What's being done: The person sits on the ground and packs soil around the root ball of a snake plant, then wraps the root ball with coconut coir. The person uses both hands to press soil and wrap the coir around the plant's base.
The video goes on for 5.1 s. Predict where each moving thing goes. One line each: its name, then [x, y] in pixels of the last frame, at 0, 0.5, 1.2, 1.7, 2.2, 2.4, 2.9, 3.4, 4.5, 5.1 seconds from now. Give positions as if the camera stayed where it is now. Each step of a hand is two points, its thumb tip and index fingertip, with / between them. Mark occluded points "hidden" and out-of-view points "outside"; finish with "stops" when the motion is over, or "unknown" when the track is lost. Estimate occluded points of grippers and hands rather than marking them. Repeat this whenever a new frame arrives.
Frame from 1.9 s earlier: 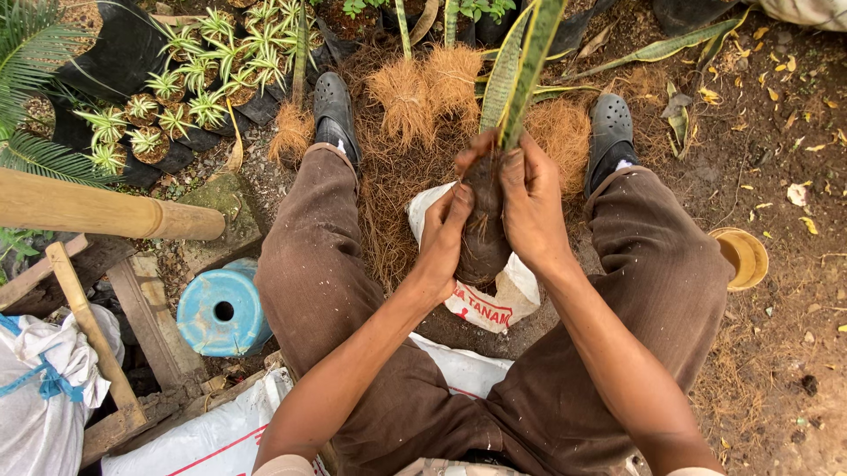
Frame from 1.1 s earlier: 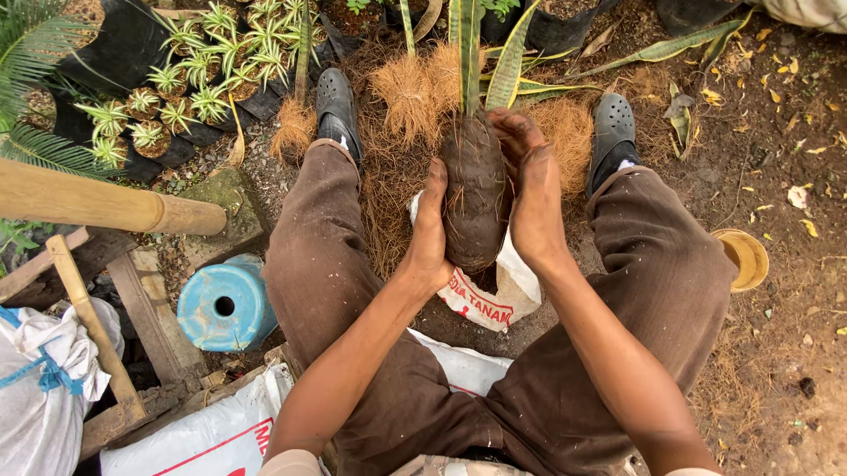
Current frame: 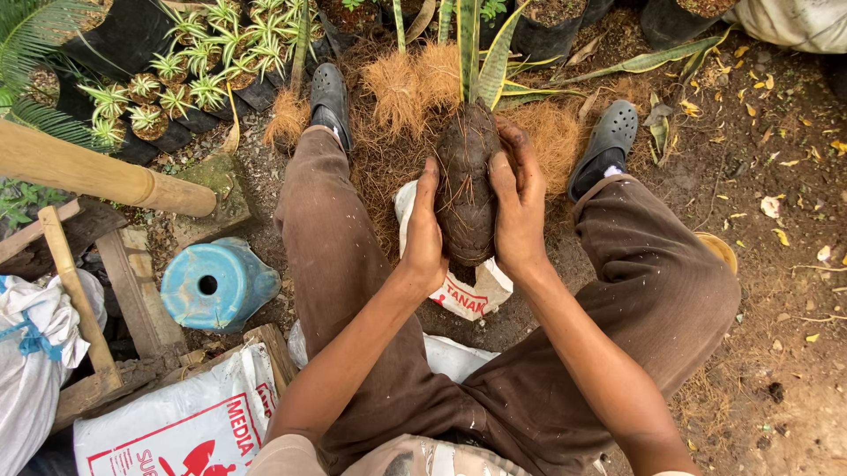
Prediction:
snake plant with soil root ball: [467, 178] [471, 176] [504, 131] [515, 131] [508, 119] [513, 113] [500, 106] [500, 99] stops
clump of brown coconut coir: [552, 136] [552, 136] [552, 136] [552, 136] [552, 136] [552, 136] [555, 95] [571, 73] [572, 73] [530, 32]
left hand: [424, 175]/[446, 155] [431, 166]/[467, 156] [446, 116]/[466, 108] [488, 107]/[513, 110] [485, 101]/[494, 101] [488, 88]/[499, 92] [478, 85]/[492, 87] [477, 78]/[500, 83] [471, 70]/[491, 74] [492, 89]/[469, 104]
right hand: [497, 159]/[494, 129] [511, 147]/[500, 123] [588, 70]/[552, 78] [538, 134]/[528, 142] [550, 124]/[539, 128] [561, 120]/[560, 123] [542, 134]/[562, 126] [572, 108]/[587, 113] [555, 114]/[560, 113] [511, 84]/[529, 36]

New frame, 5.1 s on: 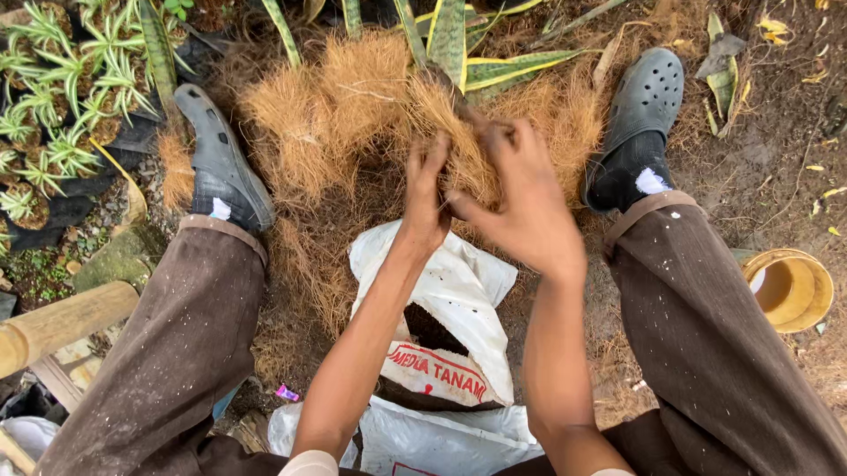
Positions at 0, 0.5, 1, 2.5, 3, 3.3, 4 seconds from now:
snake plant with soil root ball: [457, 139] [448, 150] [458, 153] [463, 161] [454, 157] [458, 161] [444, 164]
clump of brown coconut coir: [453, 143] [437, 168] [451, 168] [445, 182] [432, 172] [433, 166] [436, 181]
left hand: [439, 149]/[420, 143] [434, 155]/[418, 147] [462, 176]/[427, 148] [445, 159]/[436, 140] [428, 155]/[419, 152] [450, 175]/[443, 153] [434, 173]/[398, 167]
right hand: [449, 193]/[465, 111] [466, 177]/[469, 141] [481, 155]/[495, 146] [473, 194]/[481, 163] [450, 213]/[455, 156] [458, 218]/[469, 141] [515, 172]/[527, 154]

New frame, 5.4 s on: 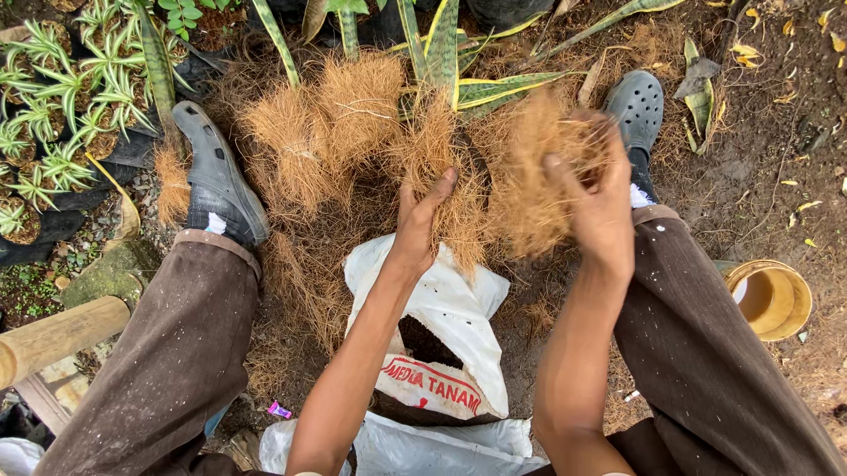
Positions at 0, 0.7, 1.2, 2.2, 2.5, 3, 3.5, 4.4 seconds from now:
snake plant with soil root ball: [443, 172] [455, 176] [456, 173] [459, 166] [459, 163] [458, 164] [451, 183] [454, 176]
clump of brown coconut coir: [540, 175] [466, 170] [460, 176] [461, 176] [461, 176] [461, 174] [454, 191] [456, 186]
tuft of brown coconut coir: hidden hidden hidden [540, 134] [540, 134] [540, 134] [540, 134] [516, 168]
left hand: [448, 183]/[420, 164] [466, 199]/[417, 154] [454, 188]/[404, 174] [466, 194]/[453, 158] [478, 188]/[469, 154] [471, 184]/[476, 172] [461, 202]/[461, 190] [464, 197]/[421, 177]
right hand: [544, 157]/[567, 121] [481, 177]/[514, 136] [462, 245]/[472, 176] [464, 253]/[466, 144] [463, 250]/[474, 136] [481, 236]/[491, 142] [525, 152]/[533, 133] [526, 181]/[536, 166]

